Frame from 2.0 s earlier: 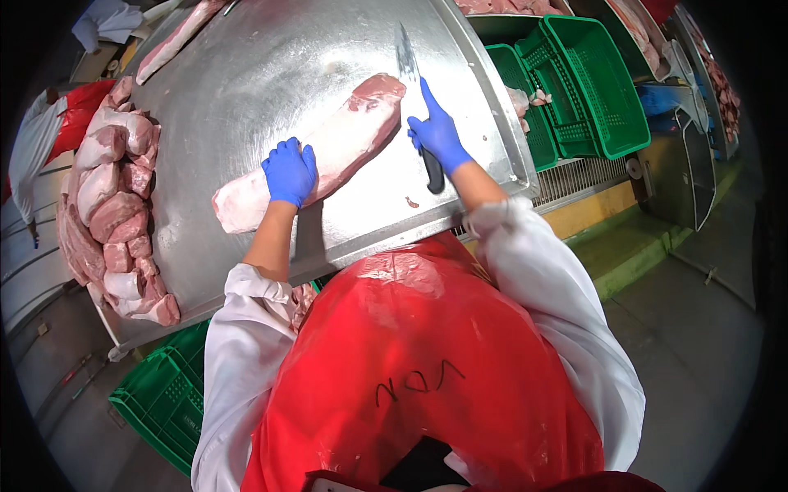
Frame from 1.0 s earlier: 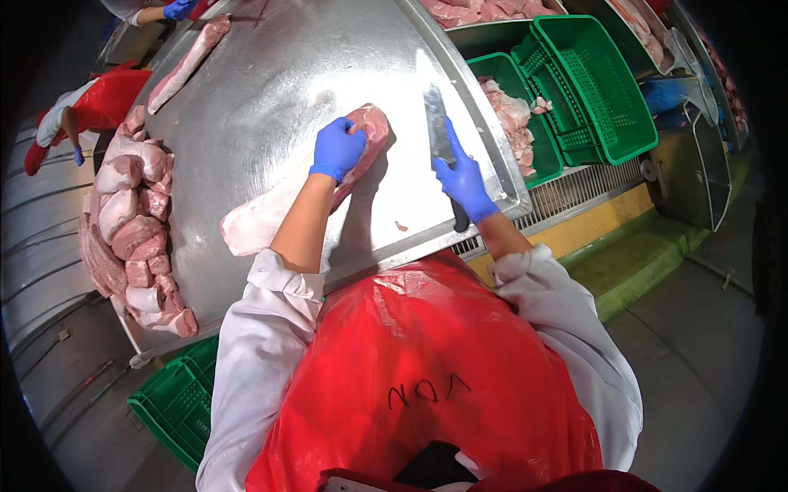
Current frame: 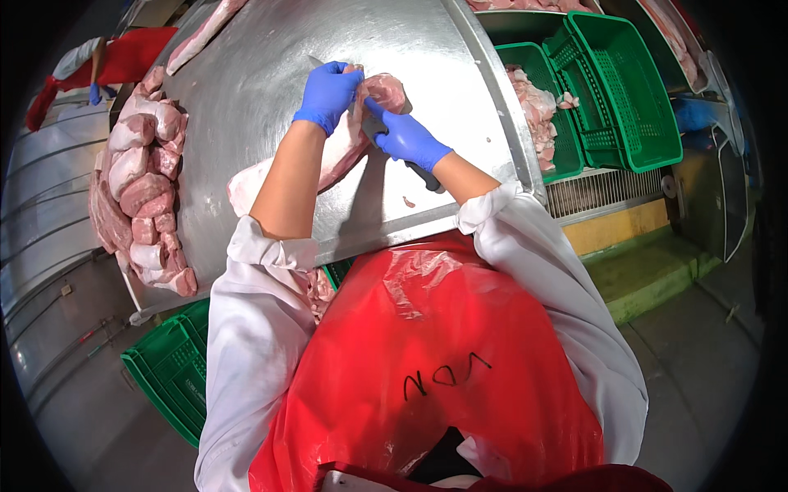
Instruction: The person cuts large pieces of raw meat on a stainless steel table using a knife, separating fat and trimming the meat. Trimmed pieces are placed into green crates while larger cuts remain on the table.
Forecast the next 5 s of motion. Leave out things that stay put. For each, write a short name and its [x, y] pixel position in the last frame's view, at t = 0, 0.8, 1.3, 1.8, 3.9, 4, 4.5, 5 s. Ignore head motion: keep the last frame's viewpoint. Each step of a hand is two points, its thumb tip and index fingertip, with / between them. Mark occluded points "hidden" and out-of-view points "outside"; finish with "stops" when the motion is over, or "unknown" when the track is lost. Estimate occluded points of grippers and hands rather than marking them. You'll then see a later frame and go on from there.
large knife with black handle: [376, 127] [368, 163] [362, 187] [315, 168] [236, 254] [245, 237] [552, 153] [447, 198]
long strip of fat and meat: [356, 81] [323, 106] [292, 114] [251, 138] hidden [152, 180] [342, 134] [365, 173]
left hand: [360, 71]/[358, 77] [312, 59]/[319, 63] [268, 62]/[282, 63] [223, 63]/[228, 68] unknown
right hand: [383, 147]/[376, 107] [376, 181]/[360, 139] [375, 204]/[355, 165] [315, 174]/[305, 141] [250, 266]/[227, 234] [255, 251]/[238, 215] [532, 175]/[557, 146] [480, 225]/[465, 198]

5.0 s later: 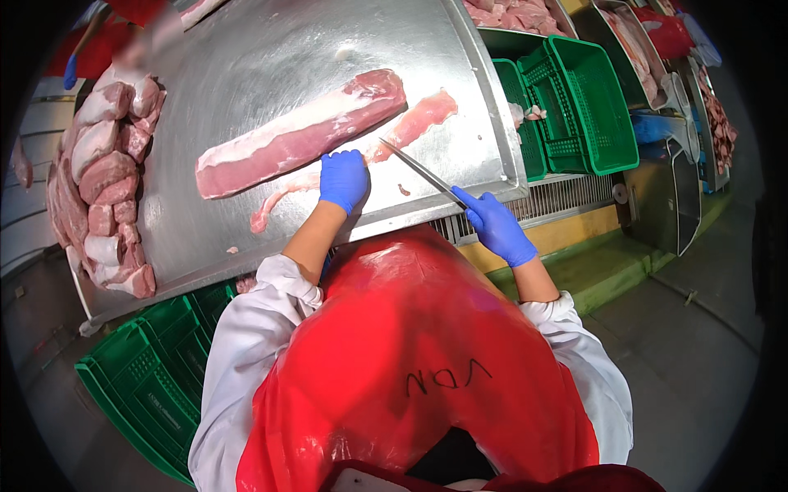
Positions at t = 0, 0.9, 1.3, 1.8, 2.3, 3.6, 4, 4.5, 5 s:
large knife with black handle: [441, 187] [399, 174] [382, 168] [442, 143] [465, 189] [270, 152] [236, 176] [263, 161] [234, 156]
long strip of fat and meat: [353, 162] [378, 199] [351, 203] [296, 229] [417, 63] [234, 301] hidden hidden hidden
small lean slice of meat: hidden hidden hidden [398, 121] [419, 150] hidden hidden hidden hidden
left hand: [362, 167]/[355, 161] [387, 222]/[382, 215] [341, 228]/[333, 231] [279, 248]/[279, 247] outside [235, 296]/[229, 299] [216, 293]/[209, 293] [207, 243]/[202, 242] [242, 195]/[252, 197]
right hand: [471, 213]/[458, 187] [432, 189]/[414, 168] [407, 180]/[388, 160] [464, 152]/[449, 133] [487, 190]/[477, 201] [289, 161]/[288, 155] [247, 168]/[224, 169] [285, 136]/[254, 149] [256, 154]/[222, 146]

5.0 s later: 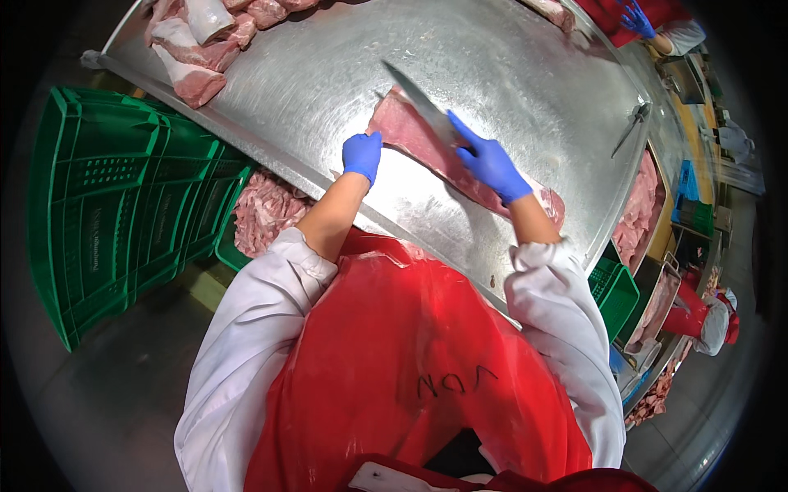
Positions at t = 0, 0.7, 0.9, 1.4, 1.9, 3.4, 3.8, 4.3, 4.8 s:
large knife with black handle: [446, 129] [431, 151] [462, 174] [519, 233] [554, 239] [564, 201] [549, 239] [537, 221] [562, 251]
long pork loin: [465, 160] [465, 160] [465, 160] [465, 160] [465, 160] [465, 160] [472, 171] [470, 176] [475, 171]
small meat scrap: [371, 130] [365, 128] [346, 108] hidden hidden hidden hidden hidden hidden
left hand: [377, 136]/[378, 146] [374, 126]/[373, 130] [356, 107]/[358, 111] [256, 181]/[243, 179] [452, 177]/[453, 181] [326, 135]/[320, 106] [413, 125]/[422, 95] [413, 154]/[423, 124] [533, 204]/[530, 188]
right hand: [460, 151]/[452, 112] [446, 160]/[418, 140] [491, 181]/[459, 161] [542, 249]/[524, 224] [550, 268]/[566, 237] [553, 225]/[573, 199] [540, 262]/[559, 238] [523, 234]/[547, 216] [546, 259]/[574, 251]

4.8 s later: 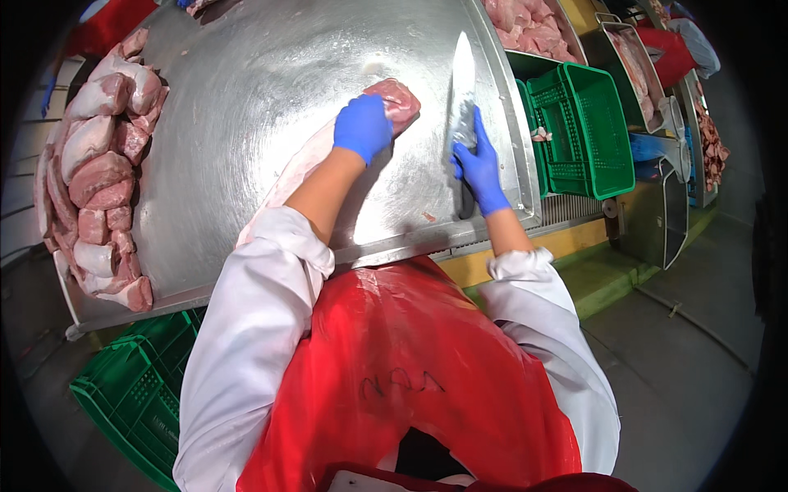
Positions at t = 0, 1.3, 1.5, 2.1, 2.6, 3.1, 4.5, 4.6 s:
large knife with black handle: [463, 125] [387, 146] [375, 153] [355, 146] [357, 199] [316, 180] [286, 222] [282, 224]
long pork loin: [323, 154] [331, 155] [324, 157] [308, 166] stops
long strip of fat and meat: hidden hidden [338, 89] [330, 87] [309, 105] [296, 112] [182, 225] [176, 231]
left hand: [389, 122]/[373, 112] [345, 95]/[334, 101] [343, 87]/[332, 94] [336, 75]/[323, 79] [314, 67]/[307, 74] [290, 57]/[292, 62] [80, 155]/[80, 162] [73, 164]/[72, 171]
right hand: [454, 149]/[475, 112] [389, 155]/[383, 118] [377, 155]/[374, 114] [354, 154]/[350, 114] [356, 202]/[346, 159] [323, 199]/[311, 158] [290, 233]/[269, 199] [283, 232]/[263, 198]

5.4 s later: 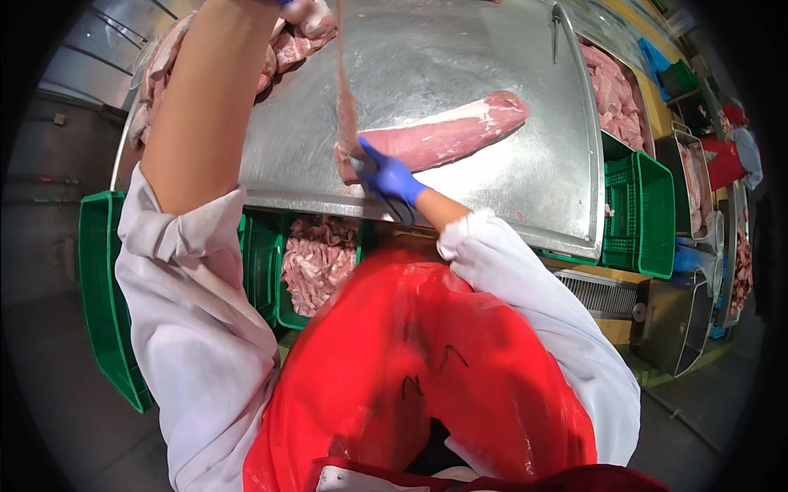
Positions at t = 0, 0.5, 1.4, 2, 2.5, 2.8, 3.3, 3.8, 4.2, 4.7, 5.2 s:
large knife with black handle: [374, 180] [439, 182] [555, 184] [547, 204] [497, 195] [495, 192] [483, 180] [488, 196] [504, 212] [481, 201] [464, 191]
long strip of fat and meat: [342, 74] [544, 19] [501, 158] [507, 164] [516, 160] [510, 150] [494, 145] [496, 147] [495, 149] [490, 153] [513, 147]
right hand: [369, 178]/[363, 141] [447, 197]/[435, 172] [564, 212]/[564, 191] [564, 224]/[559, 209] [513, 209]/[498, 184] [504, 199]/[489, 176] [504, 194]/[482, 168] [511, 215]/[495, 186] [515, 224]/[505, 193] [503, 214]/[479, 188] [481, 202]/[460, 177]

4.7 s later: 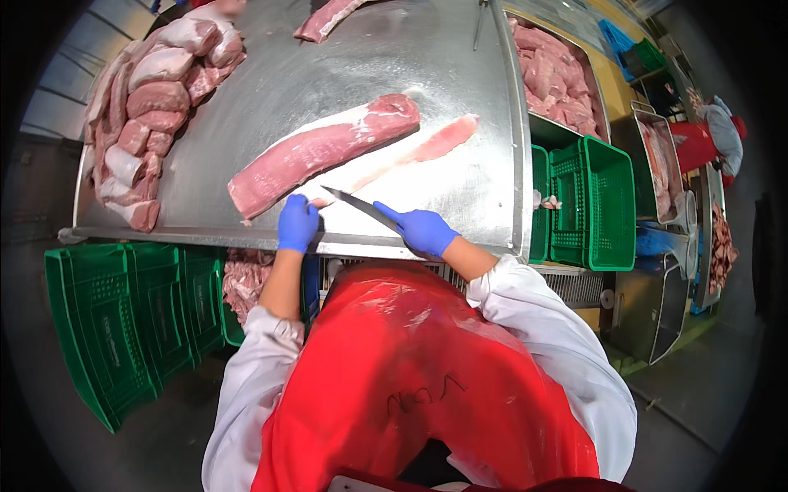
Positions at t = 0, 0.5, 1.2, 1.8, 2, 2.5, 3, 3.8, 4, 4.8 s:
large knife with black handle: [382, 216] [361, 208] [499, 227] [543, 299] [554, 251] [427, 99] [423, 131] [479, 142] [437, 136] [403, 103]
long pork loin: [323, 146] [323, 146] [323, 146] [323, 146] [323, 146] [329, 147] [324, 151] [357, 154] stops
long strip of fat and meat: [396, 161] [407, 157] [426, 149] [520, 118] [592, 139] hidden hidden hidden hidden hidden
left hand: [311, 204]/[307, 204] [354, 210]/[361, 208] [384, 168]/[376, 146] [541, 117]/[540, 100] [525, 61]/[521, 54] [296, 158]/[290, 136] [306, 151]/[307, 130] [412, 104]/[398, 99] [386, 95]/[375, 97] [379, 100]/[375, 104]
right hand: [407, 228]/[379, 203] [381, 217]/[355, 194] [503, 254]/[511, 224] [532, 321]/[554, 302] [538, 272]/[548, 258] [427, 110]/[429, 79] [427, 156]/[430, 120] [469, 152]/[493, 130] [427, 141]/[448, 118] [407, 114]/[405, 89]

